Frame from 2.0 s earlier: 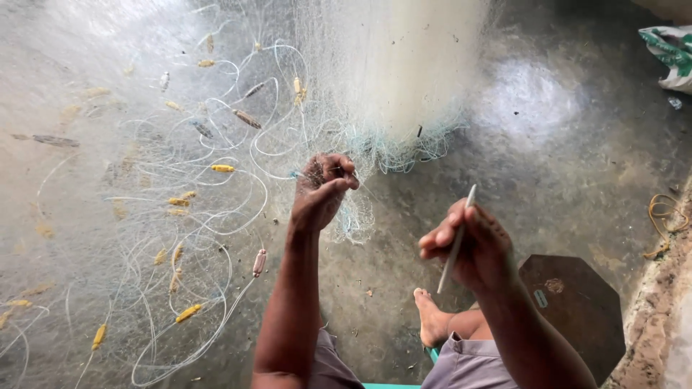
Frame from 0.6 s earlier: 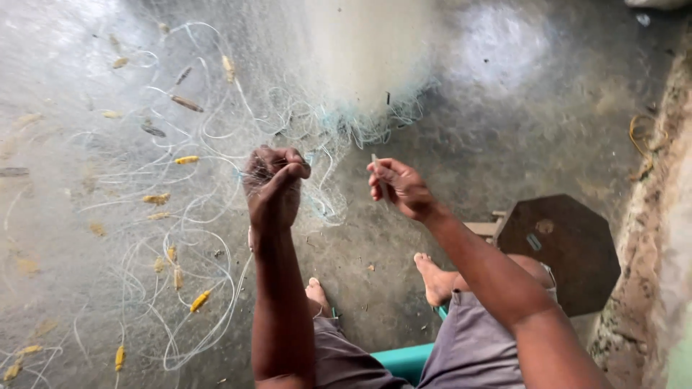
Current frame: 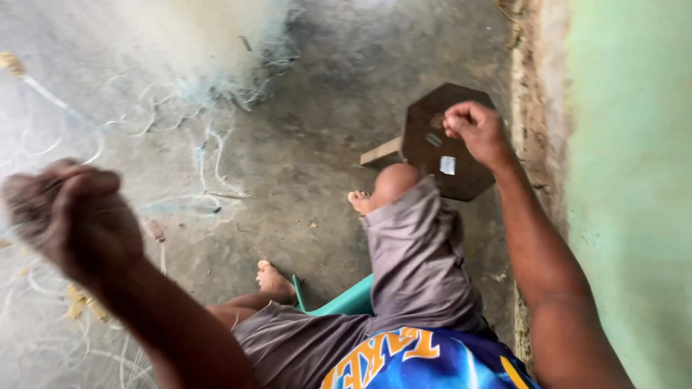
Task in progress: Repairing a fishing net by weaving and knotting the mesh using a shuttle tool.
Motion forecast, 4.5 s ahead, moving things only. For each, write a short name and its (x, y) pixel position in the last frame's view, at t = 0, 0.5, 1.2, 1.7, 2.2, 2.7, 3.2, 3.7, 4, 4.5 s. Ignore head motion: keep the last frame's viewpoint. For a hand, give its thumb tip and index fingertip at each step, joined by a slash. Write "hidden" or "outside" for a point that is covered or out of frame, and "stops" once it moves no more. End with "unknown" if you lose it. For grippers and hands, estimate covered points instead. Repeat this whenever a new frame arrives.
small metal nail clipper: (434, 139) (437, 143) (340, 118) (180, 76) (146, 108) (140, 111) (136, 111) (133, 115) (125, 107) (126, 108)
translucent fishing net with floats: (38, 207) (89, 210) (57, 210) (68, 181) (96, 159) (114, 153) stops
left hand: (102, 179)/(55, 198) (90, 178)/(90, 194) (99, 177)/(64, 198) (113, 145)/(88, 156) (134, 131)/(121, 130) (151, 121)/(142, 121) (146, 114)/(136, 116) (150, 117)/(139, 118) stops
right hand: (450, 117)/(449, 117) (439, 151)/(441, 147) (409, 153)/(409, 155) (196, 87)/(196, 61) (162, 117)/(162, 110) (156, 120)/(156, 114) (158, 118)/(156, 112) (153, 122)/(151, 116) (149, 111)/(147, 112) (153, 111)/(154, 113)

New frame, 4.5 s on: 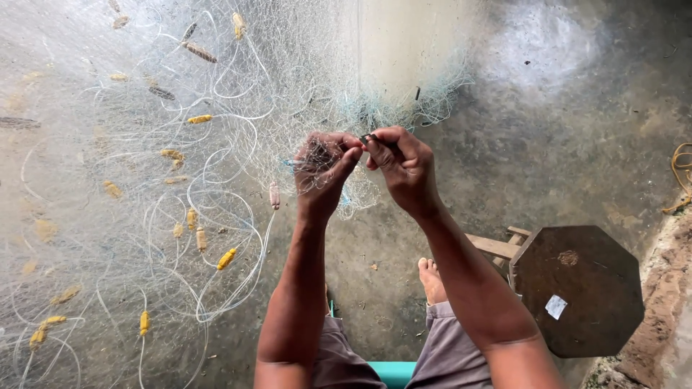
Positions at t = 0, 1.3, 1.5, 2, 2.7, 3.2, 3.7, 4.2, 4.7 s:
white netting shuttle: hidden hidden hidden hidden (373, 210) (444, 182) (440, 160) (421, 152) (386, 164)
small metal nail clipper: (368, 138) hidden hidden (566, 253) (557, 267) stops
translucent fishing net with floats: (318, 155) (295, 152) (285, 156) (268, 169) (322, 199) (295, 171) (286, 169) (297, 162) (290, 162)
left hand: (364, 147)/(354, 144) (336, 150)/(315, 148) (324, 153)/(299, 151) (281, 160)/(267, 156) (320, 200)/(307, 186) (308, 171)/(294, 167) (308, 166)/(296, 164) (318, 164)/(309, 155) (315, 162)/(300, 153)
right hand: (370, 141)/(368, 142) (404, 155)/(404, 137) (465, 137)/(474, 121) (568, 255)/(570, 250) (370, 221)/(368, 203) (432, 180)/(428, 173) (454, 165)/(432, 144) (429, 166)/(404, 152) (392, 169)/(374, 157)

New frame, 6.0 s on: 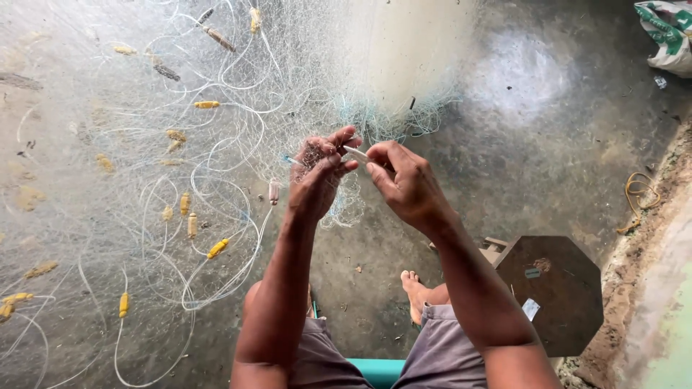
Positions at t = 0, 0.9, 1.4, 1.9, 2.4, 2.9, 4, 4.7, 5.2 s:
white netting shuttle: (358, 152) (382, 142) (407, 133) (381, 143) (372, 147) (391, 194) (428, 134) (417, 158) (430, 177)
translucent fishing net with floats: (314, 156) (327, 159) (325, 157) (335, 158) (332, 161) (319, 150) (384, 144) (394, 152) (391, 156)
left hand: (338, 156)/(330, 151) (355, 159)/(345, 156) (356, 158)/(342, 152) (373, 160)/(354, 156) (375, 157)/(358, 153) (355, 150)/(336, 150) (421, 147)/(403, 143) (422, 162)/(411, 153) (425, 165)/(414, 157)
right hand: (370, 165)/(369, 157) (382, 144)/(386, 138) (416, 131)/(418, 130) (383, 147)/(377, 136) (375, 153)/(366, 140) (400, 195)/(385, 200) (439, 135)/(442, 129) (409, 171)/(430, 141) (423, 194)/(420, 179)

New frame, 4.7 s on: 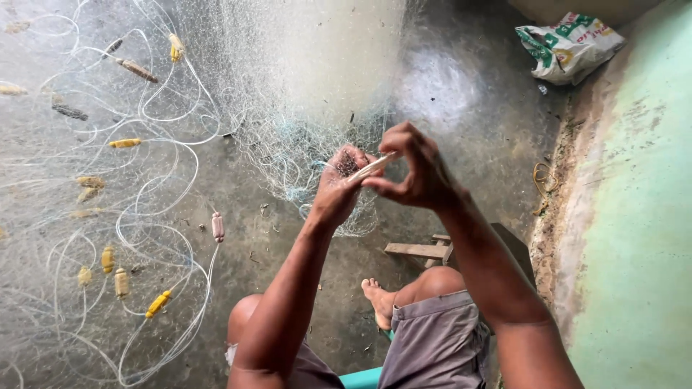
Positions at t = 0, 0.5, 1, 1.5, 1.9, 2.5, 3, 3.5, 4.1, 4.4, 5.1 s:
white netting shuttle: (370, 169) (385, 186) (341, 207) (430, 213) (406, 231) (394, 260) (370, 277) (378, 269) (383, 272) (457, 214) (425, 207)
translucent fishing net with floats: (346, 165) (344, 170) (340, 170) (333, 171) (333, 169) (329, 170) (331, 191) (315, 181) (309, 179) (298, 181) (265, 185)
left hand: (374, 173)/(362, 165) (378, 175)/(366, 168) (377, 173)/(364, 169) (371, 174)/(355, 170) (371, 176)/(355, 172) (364, 179)/(350, 173) (365, 207)/(354, 197) (349, 187)/(336, 180) (347, 180)/(326, 178) (331, 182)/(315, 175) (294, 179)/(283, 177)
right hand: (364, 182)/(379, 152) (380, 202)/(376, 188) (359, 211)/(344, 205) (418, 217)/(420, 207) (406, 237)/(400, 230) (399, 266)/(392, 254) (368, 282)/(365, 277) (380, 272)/(376, 267) (384, 268)/(379, 266) (470, 205)/(464, 199) (434, 199)/(428, 192)

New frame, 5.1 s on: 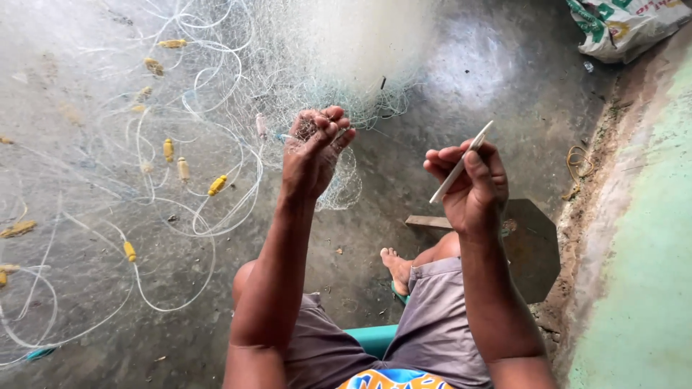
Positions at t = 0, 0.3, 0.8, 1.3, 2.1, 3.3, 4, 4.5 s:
white netting shuttle: (462, 162) (444, 173) (386, 202) (380, 220) (328, 229) (381, 139) (371, 147) (379, 215)
translucent fishing net with floats: (305, 130) (294, 133) (273, 135) (275, 140) (292, 143) (335, 140) (340, 139) (334, 136)
left hand: (334, 126)/(323, 124) (324, 131)/(313, 127) (302, 130)/(290, 124) (304, 138)/(291, 130) (331, 148)/(313, 139) (362, 147)/(352, 136) (365, 145)/(357, 135) (359, 138)/(348, 130)
right hand: (473, 154)/(467, 147) (455, 168)/(450, 162) (383, 211)/(379, 206) (371, 225)/(367, 222) (335, 225)/(320, 225) (389, 135)/(386, 132) (367, 162)/(376, 134) (381, 204)/(379, 203)

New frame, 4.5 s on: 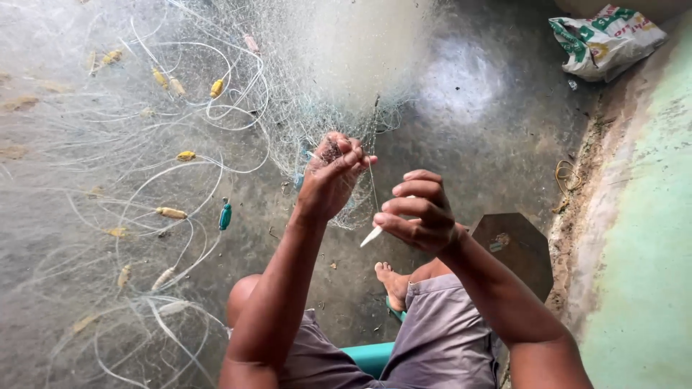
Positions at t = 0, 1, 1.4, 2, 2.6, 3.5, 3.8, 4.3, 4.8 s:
white netting shuttle: (375, 232) (367, 150) (359, 153) (349, 164) (388, 193) (411, 128) (408, 94) (429, 81) (462, 88)
right hand: (377, 222)/(376, 220) (379, 156)/(375, 141) (368, 159)/(363, 145) (355, 205)/(362, 149) (393, 218)/(386, 195) (434, 102)/(411, 97) (425, 64)/(401, 74) (445, 47)/(416, 60) (482, 63)/(454, 73)

